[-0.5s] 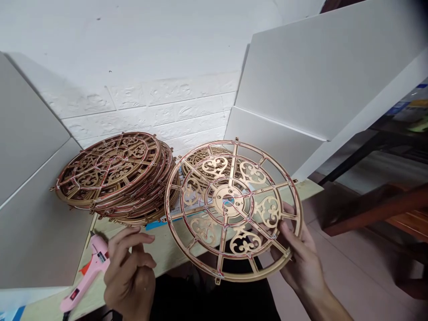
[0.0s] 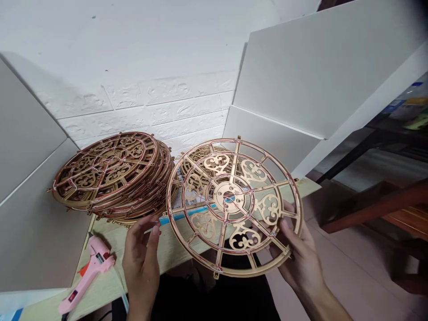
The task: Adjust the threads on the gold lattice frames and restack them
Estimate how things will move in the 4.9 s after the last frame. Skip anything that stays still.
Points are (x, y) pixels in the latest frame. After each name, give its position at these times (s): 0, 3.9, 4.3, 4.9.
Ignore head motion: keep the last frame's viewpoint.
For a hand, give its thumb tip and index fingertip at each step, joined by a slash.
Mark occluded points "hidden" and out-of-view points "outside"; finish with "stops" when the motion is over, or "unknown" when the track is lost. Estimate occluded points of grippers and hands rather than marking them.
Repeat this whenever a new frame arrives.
gold lattice frame with tabs: (229, 197) (205, 213) (191, 207) (184, 202)
left hand: (152, 229)/(151, 224) (175, 251)/(157, 245) (175, 250)/(152, 242) (172, 253)/(143, 247)

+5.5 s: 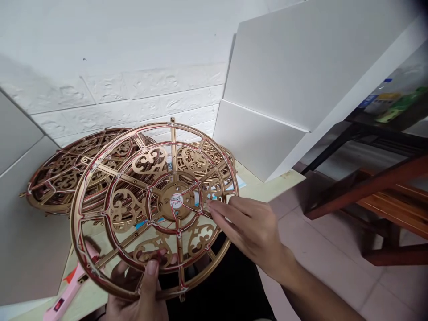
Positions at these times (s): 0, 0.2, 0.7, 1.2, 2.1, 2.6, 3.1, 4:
gold lattice frame with tabs: (175, 201) (175, 199) (176, 199) (166, 198) (170, 203) (168, 203) (160, 202) (165, 199)
left hand: (163, 252)/(134, 257) (161, 257)/(135, 259) (156, 249)/(135, 250) (146, 246)/(130, 244) (143, 253)/(130, 246) (149, 250)/(130, 249) (145, 252)/(123, 250) (148, 254)/(128, 254)
right hand: (214, 208)/(210, 206) (210, 204)/(210, 210) (233, 197)/(228, 200) (248, 180)/(252, 176) (229, 219)/(227, 221) (232, 213)/(235, 220) (246, 202)/(248, 198) (259, 189)/(259, 203)

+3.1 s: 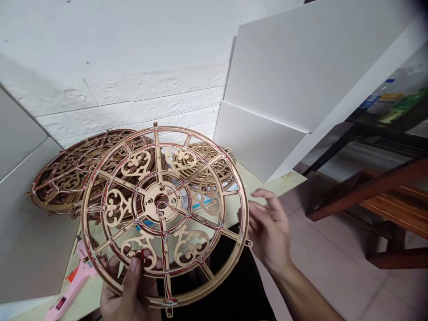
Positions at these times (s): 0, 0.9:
right hand: (245, 202)/(248, 199) (258, 190)/(259, 203)

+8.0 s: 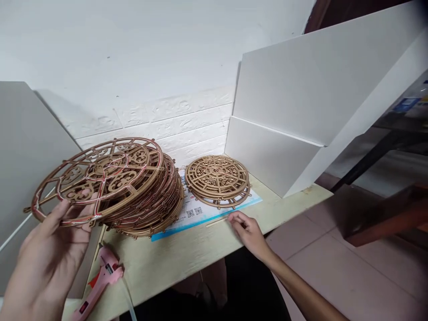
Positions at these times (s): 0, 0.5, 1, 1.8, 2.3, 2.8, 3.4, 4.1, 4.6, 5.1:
gold lattice frame with smooth rim: (217, 173) (217, 173) (217, 173) (218, 174) (221, 154) (216, 172) (207, 206) (205, 218) (210, 222) (211, 220)
right hand: (229, 219)/(229, 223) (230, 219)/(229, 224) (222, 199)/(221, 196) (219, 185)/(225, 183) (236, 165)/(235, 169) unknown

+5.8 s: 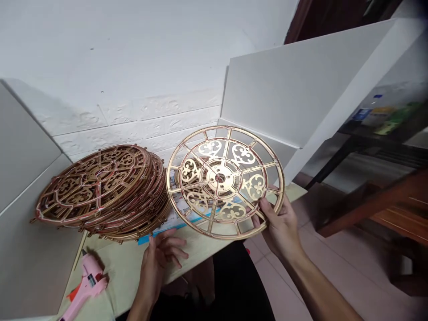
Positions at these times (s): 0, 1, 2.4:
gold lattice frame with smooth rim: (221, 177) (214, 158) (211, 130)
left hand: (153, 234)/(175, 231) (159, 239)/(176, 242) (161, 244)/(173, 246)
right hand: (259, 198)/(262, 188) (244, 174)/(245, 170) (260, 156)/(272, 142)

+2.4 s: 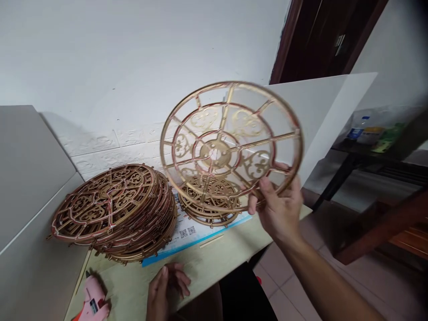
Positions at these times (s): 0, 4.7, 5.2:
gold lattice frame with smooth rim: (215, 153) (209, 194) (209, 194)
gold lattice frame with tabs: (209, 196) (231, 166) (228, 179)
right hand: (260, 178)/(269, 165) (252, 186)/(245, 183) (263, 188)/(263, 193)

